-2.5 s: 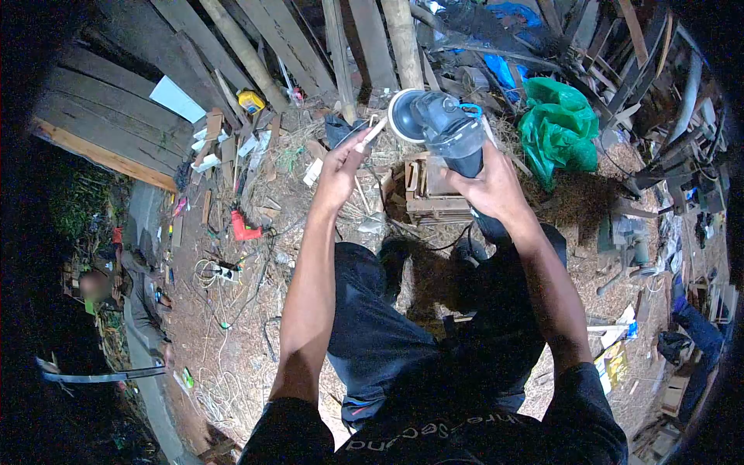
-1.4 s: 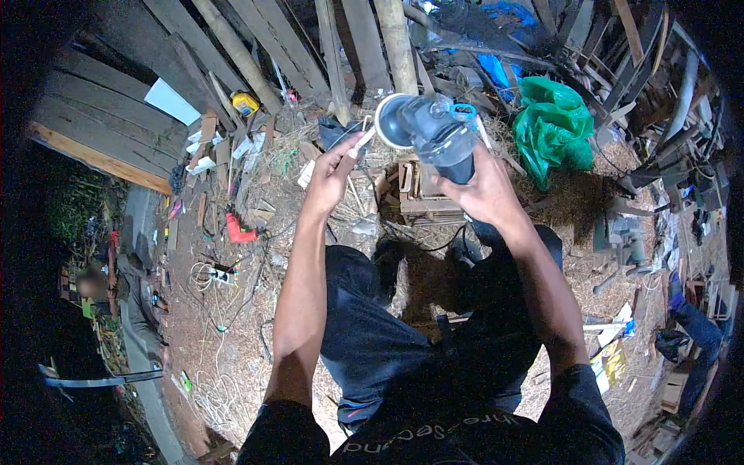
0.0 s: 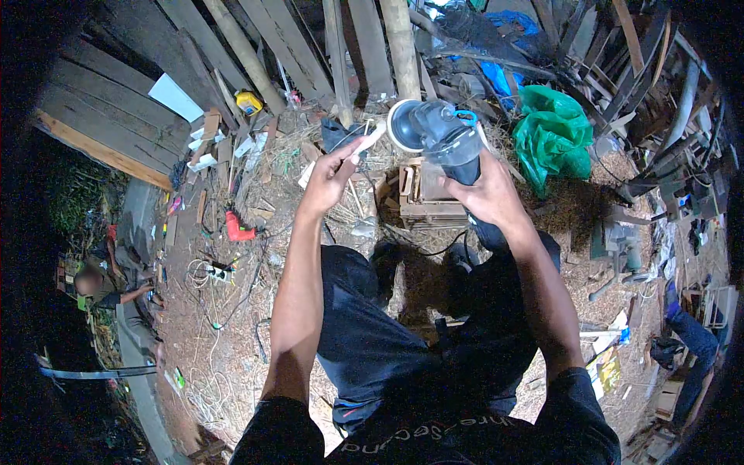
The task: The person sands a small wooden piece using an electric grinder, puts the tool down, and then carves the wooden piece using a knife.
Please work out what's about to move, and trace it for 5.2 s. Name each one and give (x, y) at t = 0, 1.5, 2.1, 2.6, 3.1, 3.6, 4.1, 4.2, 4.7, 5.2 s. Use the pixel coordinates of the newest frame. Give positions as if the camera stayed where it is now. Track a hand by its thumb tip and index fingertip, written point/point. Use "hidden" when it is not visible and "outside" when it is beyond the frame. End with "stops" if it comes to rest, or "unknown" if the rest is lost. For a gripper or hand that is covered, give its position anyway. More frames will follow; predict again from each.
black electric angle grinder: (456, 151) (448, 154) (486, 145) (480, 144) (442, 157) (424, 170) (375, 164) (358, 169) (283, 216) (252, 205)
small curved pale wooden piece: (369, 141) (365, 137) (371, 129) (375, 149) (426, 202) (410, 235) (282, 212) (263, 234) (215, 269) (227, 250)
left hand: (358, 159)/(364, 140) (351, 149)/(361, 138) (358, 147)/(377, 135) (392, 171)/(384, 158) (434, 238)/(416, 194) (405, 244)/(402, 219) (280, 230)/(282, 230) (268, 241)/(267, 240) (216, 262)/(234, 272) (223, 241)/(245, 248)
right hand: (445, 181)/(460, 150) (442, 182)/(456, 150) (470, 138)/(481, 129) (473, 123)/(478, 123) (440, 124)/(440, 129) (414, 142)/(418, 146) (363, 134)/(359, 149) (345, 136)/(340, 159) (248, 193)/(255, 200) (225, 192)/(231, 199)

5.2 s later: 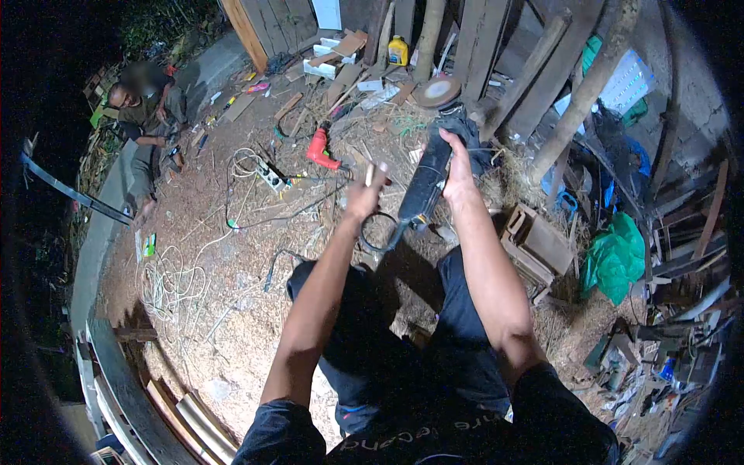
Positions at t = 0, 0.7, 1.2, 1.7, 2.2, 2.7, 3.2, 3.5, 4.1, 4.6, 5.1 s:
black electric angle grinder: (435, 157) (381, 143) (369, 158) (369, 176) stops
small curved pale wooden piece: (370, 174) (361, 162) (356, 176) (359, 192) (359, 193) (355, 190) (414, 110) (549, 103) (686, 226) (690, 227) (658, 214)
knife with dark handle: (412, 210) (412, 210) (412, 210) (412, 210) (412, 210) (413, 196) (469, 120) (606, 104) (710, 234) (710, 242) (685, 204)
left hand: (383, 165)/(383, 185) (385, 172)/(377, 179) (370, 178)/(365, 184) (370, 195)/(365, 194) (370, 193)/(362, 193) (357, 188)/(360, 192) (388, 99)/(419, 117) (540, 96)/(557, 111) (680, 217)/(674, 215) (684, 209)/(677, 208) (657, 220)/(657, 223)
right hand: (441, 130)/(434, 139) (374, 120)/(373, 135) (357, 156)/(365, 155) (356, 171)/(367, 171) (395, 182)/(400, 184) (407, 209)/(418, 207) (463, 127)/(467, 127) (591, 100)/(582, 106) (700, 224)/(694, 231) (701, 232)/(696, 230) (674, 205)/(666, 190)

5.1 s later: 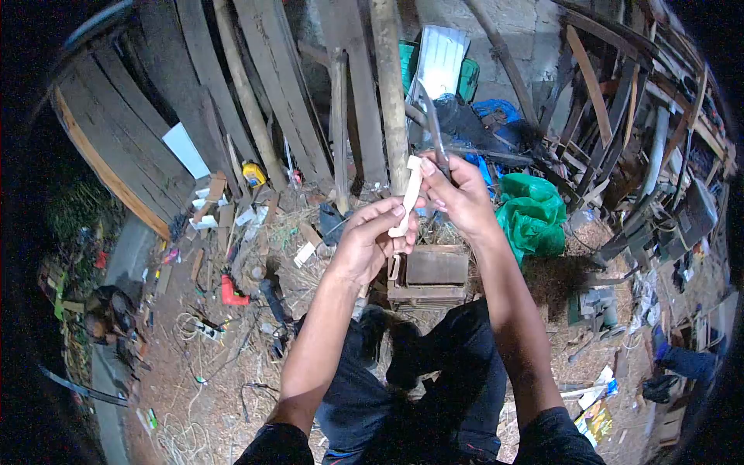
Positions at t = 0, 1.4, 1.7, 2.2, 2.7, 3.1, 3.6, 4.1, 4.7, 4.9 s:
small curved pale wooden piece: (409, 196) (342, 211) (339, 211) (341, 216) (347, 226) (342, 223) (348, 227) (349, 229) (350, 224) (355, 226)
knife with dark handle: (439, 149) (345, 234) (346, 235) (346, 237) (361, 225) (349, 242) (360, 231) (357, 234) (363, 222) (365, 222)
left hand: (401, 208)/(419, 204) (337, 229)/(341, 211) (337, 228)/(341, 214) (329, 231)/(337, 228) (337, 238)/(341, 236) (333, 239)/(335, 251) (339, 243)/(337, 256) (338, 247)/(336, 258) (338, 238)/(341, 237) (342, 240)/(345, 242)
right hand: (426, 165)/(414, 159) (370, 248)/(362, 231) (370, 249)/(362, 232) (367, 250)/(359, 232) (385, 237)/(376, 222) (372, 255)/(365, 240) (380, 242)/(373, 231) (378, 245)/(373, 234) (375, 232)/(370, 231) (380, 232)/(377, 229)

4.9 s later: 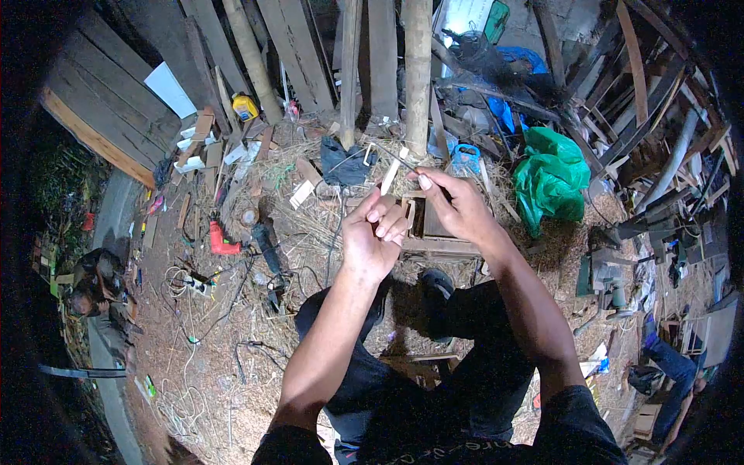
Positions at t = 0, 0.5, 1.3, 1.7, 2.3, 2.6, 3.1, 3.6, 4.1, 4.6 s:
small curved pale wooden piece: (392, 172) (397, 170) (404, 171) (401, 161) (400, 169) (389, 160) (397, 146) (414, 164) (408, 162) (428, 167)
knife with dark handle: (412, 169) (425, 172) (419, 167) (408, 185) (420, 177) (434, 161) (450, 154) (416, 181) (446, 162) (452, 151)
left hand: (372, 190)/(378, 193) (375, 183)/(373, 205) (383, 189)/(388, 191) (379, 185)/(397, 176) (383, 190)/(385, 203) (377, 182)/(396, 166) (397, 173)/(404, 163) (396, 185)/(404, 171) (398, 185)/(404, 169) (431, 188)/(433, 181)
right hand: (424, 182)/(417, 177) (430, 180)/(420, 178) (437, 185)/(427, 168) (429, 198)/(419, 181) (434, 191)/(425, 174) (443, 175)/(440, 160) (458, 160)/(441, 160) (429, 195)/(426, 178) (434, 166)/(431, 162) (437, 151)/(439, 163)

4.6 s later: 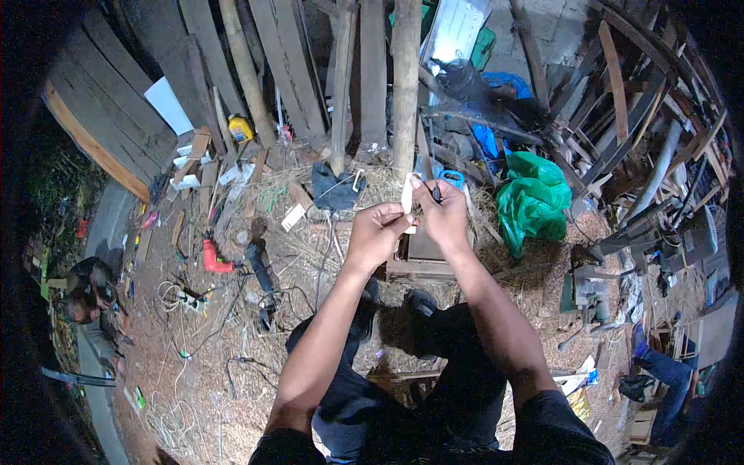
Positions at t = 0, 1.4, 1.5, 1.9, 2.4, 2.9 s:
small curved pale wooden piece: (408, 196) (362, 183) (362, 182) (368, 185) (376, 186) (406, 192)
knife with dark handle: (430, 181) (406, 186) (406, 187) (419, 184) (424, 188) (454, 183)
left hand: (410, 216)/(412, 209) (345, 175)/(363, 171) (346, 174)/(363, 169) (349, 175)/(366, 168) (367, 180)/(376, 177) (382, 185)/(388, 187)
right hand: (416, 182)/(418, 193) (385, 198)/(384, 213) (386, 199)/(385, 213) (410, 196)/(411, 201) (411, 201)/(416, 207) (440, 189)/(436, 202)

